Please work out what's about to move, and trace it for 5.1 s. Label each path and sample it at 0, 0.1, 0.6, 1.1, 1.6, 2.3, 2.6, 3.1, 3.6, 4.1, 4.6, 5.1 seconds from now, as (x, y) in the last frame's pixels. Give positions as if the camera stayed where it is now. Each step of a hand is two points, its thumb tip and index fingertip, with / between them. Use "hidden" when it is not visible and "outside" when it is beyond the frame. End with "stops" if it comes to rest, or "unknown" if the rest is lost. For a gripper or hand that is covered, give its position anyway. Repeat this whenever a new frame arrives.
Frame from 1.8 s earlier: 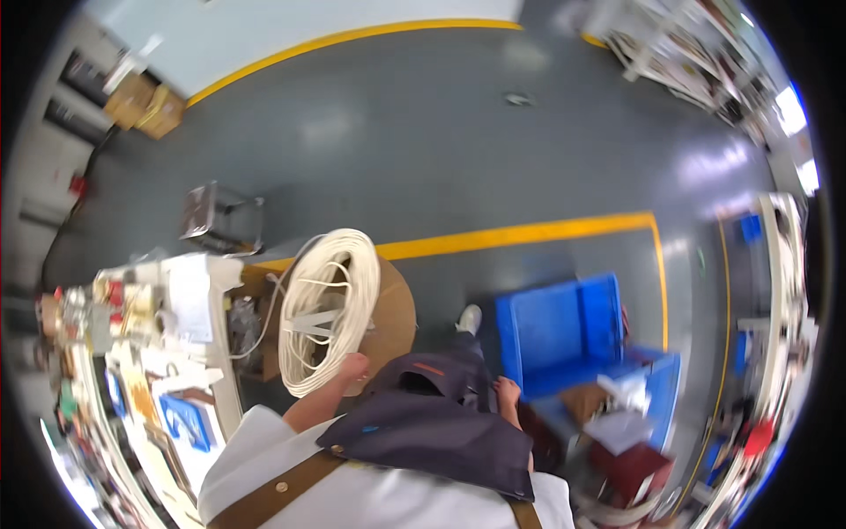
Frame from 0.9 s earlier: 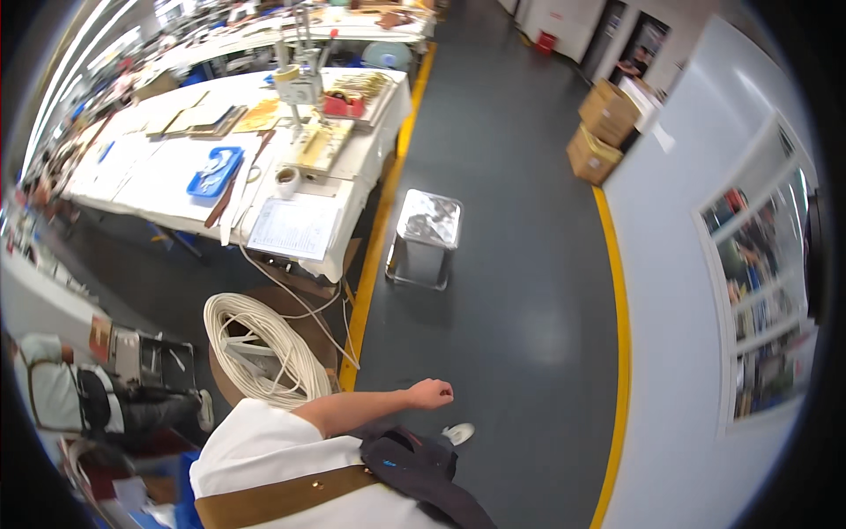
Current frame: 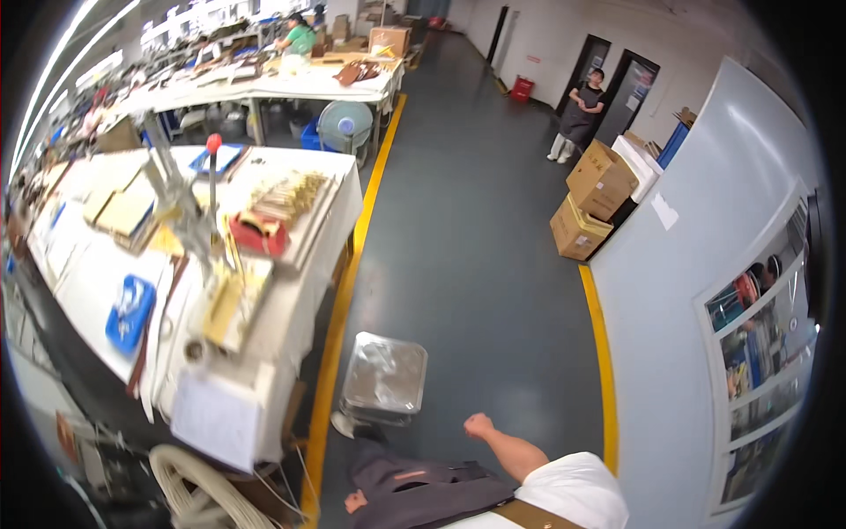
metal stool: (385, 378) (385, 378) (343, 374) hidden hidden hidden hidden hidden hidden hidden hidden hidden
long white cord: (175, 400) (175, 400) (175, 400) (175, 400) (175, 400) (175, 400) (261, 204) (258, 200) (219, 201) (123, 305) (96, 348) (308, 415)
left hand: (352, 481)/(349, 485) (348, 468)/(348, 473) (334, 402)/(335, 407) (365, 372)/(362, 373) (356, 359)/(354, 361) (347, 360)/(348, 360) (344, 346)/(342, 347) (216, 327)/(210, 330) (183, 278)/(185, 285) (58, 308)/(58, 303) (144, 525)/(146, 519) outside
right hand: (465, 425)/(464, 430) (436, 426)/(437, 428) (371, 356)/(373, 354) (317, 351)/(323, 346) (356, 338)/(362, 339) (344, 231)/(345, 233) (340, 188)/(343, 180) (336, 138)/(338, 135) (277, 107)/(279, 105) (215, 50)/(208, 48) (254, 160)/(254, 163) (302, 243)/(304, 243)

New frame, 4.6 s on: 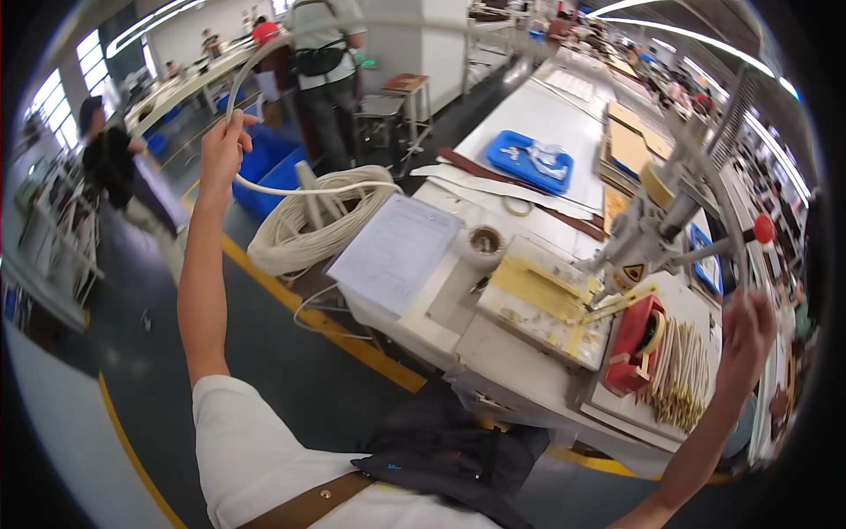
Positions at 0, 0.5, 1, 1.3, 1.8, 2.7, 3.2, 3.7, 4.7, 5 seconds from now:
long white cord: (383, 22) (360, 375) (406, 428) (452, 419) (491, 421) (468, 423) (480, 428) (480, 424) (467, 409) (472, 347)
left hand: (238, 111)/(253, 120) (173, 276)/(173, 277) (347, 393)/(343, 393) (405, 402)/(402, 397) (475, 433)/(481, 433) (471, 426)/(474, 415) (475, 425)/(474, 420) (471, 421)/(469, 416) (450, 402)/(453, 391) (442, 333)/(444, 323)
right hand: (744, 300)/(740, 303) (619, 413)/(617, 412) (645, 452)/(637, 451) (639, 459)/(637, 455) (563, 420)/(557, 410) (507, 436)/(513, 432) (505, 439)/(507, 436) (506, 437)/(510, 430) (521, 428)/(524, 419) (550, 373)/(555, 366)

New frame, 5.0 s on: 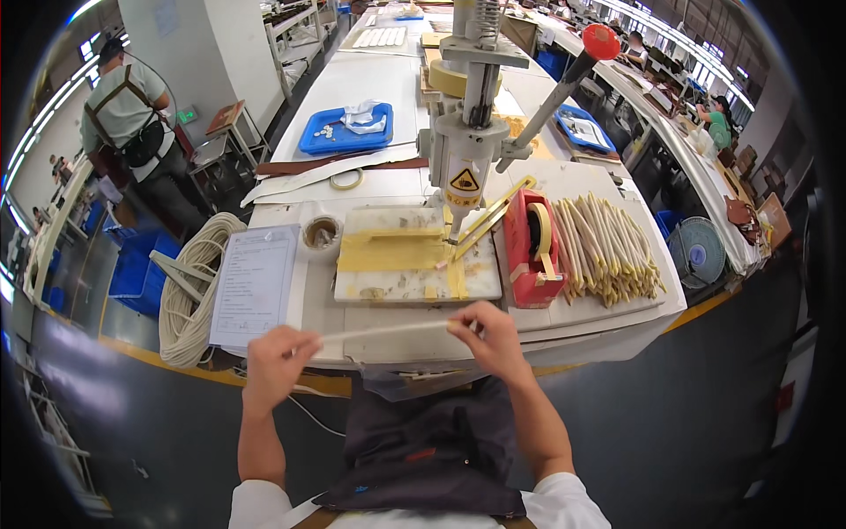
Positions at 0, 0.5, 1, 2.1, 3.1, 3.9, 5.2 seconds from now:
long white cord: (383, 332) (385, 275) (386, 276) (387, 273) (408, 353) (449, 339) (457, 388)
strip of yellow masking tape: hidden hidden hidden hidden (541, 269) (557, 312) (436, 405)
left hand: (316, 347)/(313, 337) (331, 282)/(329, 277) (333, 284)/(330, 279) (329, 281)/(330, 278) (364, 389)/(371, 388) (392, 380)/(400, 375) (427, 412)/(431, 400)
right hand: (451, 329)/(454, 319) (446, 284)/(445, 273) (447, 285)/(445, 271) (445, 283)/(444, 270) (562, 259)/(551, 265) (560, 315)/(557, 325) (441, 406)/(452, 402)

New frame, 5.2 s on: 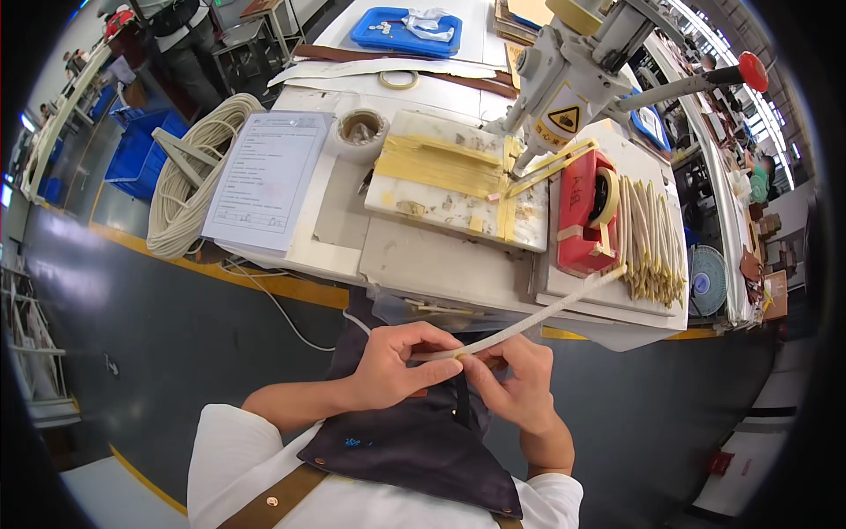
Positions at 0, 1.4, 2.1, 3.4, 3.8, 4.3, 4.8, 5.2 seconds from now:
long white cord: (489, 341) (501, 370) (493, 357) (488, 363) (492, 342) (484, 326) (462, 256) (471, 212)
strip of yellow masking tape: (461, 356) (480, 384) (477, 368) (455, 378) (461, 353) (448, 347) (464, 255) (500, 203)
left hand: (449, 361)/(456, 348) (473, 381)/(470, 408) (447, 362)/(466, 349) (445, 373)/(434, 398) (458, 360)/(460, 350) (433, 351)/(439, 353) (389, 295)/(389, 282) (427, 228)/(430, 217)
right hand: (468, 358)/(480, 357) (480, 370)/(485, 359) (502, 364)/(470, 355) (457, 385)/(459, 373) (465, 359)/(459, 344) (492, 326)/(466, 324) (504, 227)/(512, 208) (520, 188)/(541, 178)

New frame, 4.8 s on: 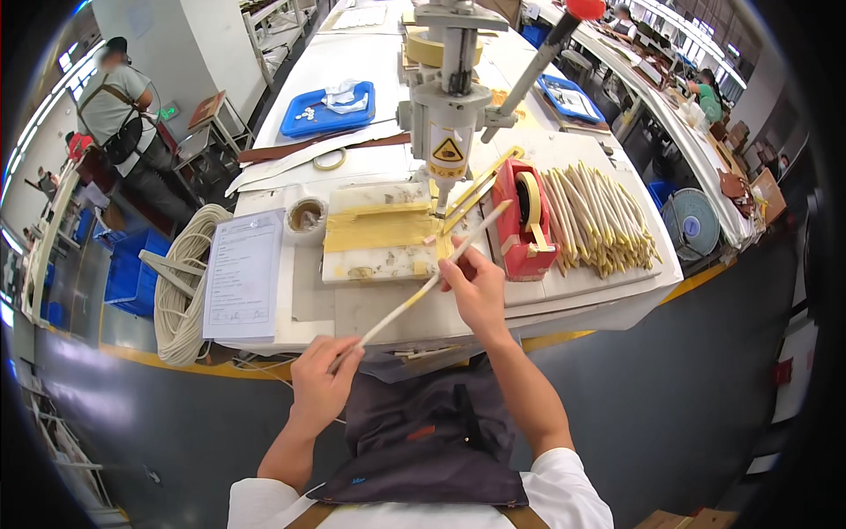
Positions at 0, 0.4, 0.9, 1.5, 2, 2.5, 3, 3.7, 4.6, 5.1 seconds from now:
long white cord: (412, 300) (417, 259) (419, 247) (425, 245) (427, 244) (421, 241) (419, 245) (394, 229) (351, 288) (384, 310)
short cord piece with taped tips: hidden hidden hidden hidden hidden hidden hidden (485, 186) (456, 260) (394, 328)
press lever with red knob: (538, 66) (538, 66) (538, 66) (538, 66) (538, 66) (530, 55) (525, 156) (540, 63) stops
strip of yellow masking tape: (414, 299) (439, 242) hidden hidden hidden hidden hidden hidden hidden hidden
left hand: (358, 351)/(355, 341) (379, 286)/(379, 276) (383, 272)/(384, 263) (394, 269)/(407, 253) (400, 265)/(413, 247) (398, 262)/(411, 246) (401, 263)/(414, 248) (392, 246)/(385, 237) (349, 298)/(355, 289) (381, 324)/(393, 312)
right hand: (444, 262)/(449, 243) (457, 221)/(476, 204) (463, 207)/(470, 202) (465, 210)/(473, 203) (462, 212)/(469, 207) outside (615, 232)/(582, 243) (466, 236)/(460, 217) (448, 252)/(449, 248) (404, 307)/(405, 287)

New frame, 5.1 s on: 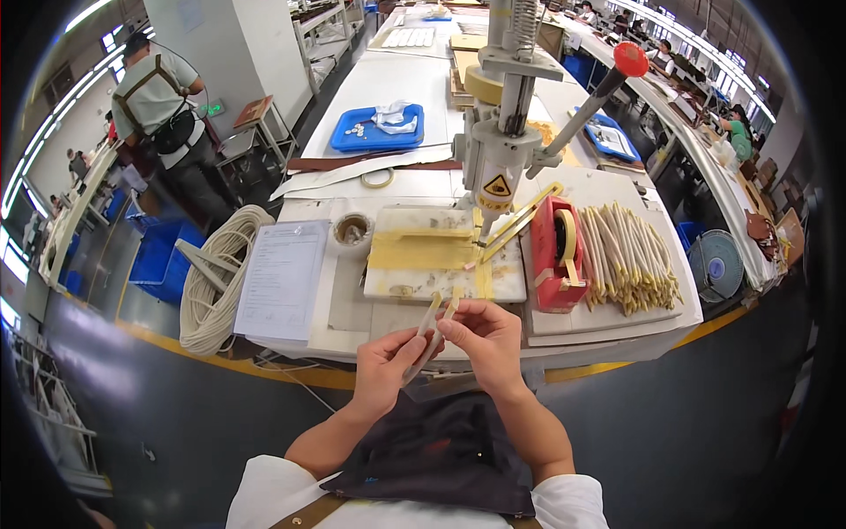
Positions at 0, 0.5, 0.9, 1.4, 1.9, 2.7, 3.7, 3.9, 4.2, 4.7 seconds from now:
long white cord: (423, 327) (428, 330) (434, 329) (464, 332) (464, 330) (390, 298) (412, 274) stops
short cord piece with taped tips: (432, 344) (432, 355) (428, 358) (483, 325) (490, 317) (653, 265) hidden hidden hidden hidden
left hand: (418, 339)/(430, 330) (422, 344)/(437, 339) (428, 340)/(445, 349) (419, 374)/(433, 376) (415, 368)/(427, 368) (342, 347)/(353, 344) (363, 280)/(361, 278) stops
right hand: (444, 326)/(447, 308) (440, 326)/(442, 310) (443, 317)/(433, 304) (523, 277)/(509, 271) (528, 277)/(512, 277) (645, 256)/(647, 254) (471, 284)/(474, 277) stops

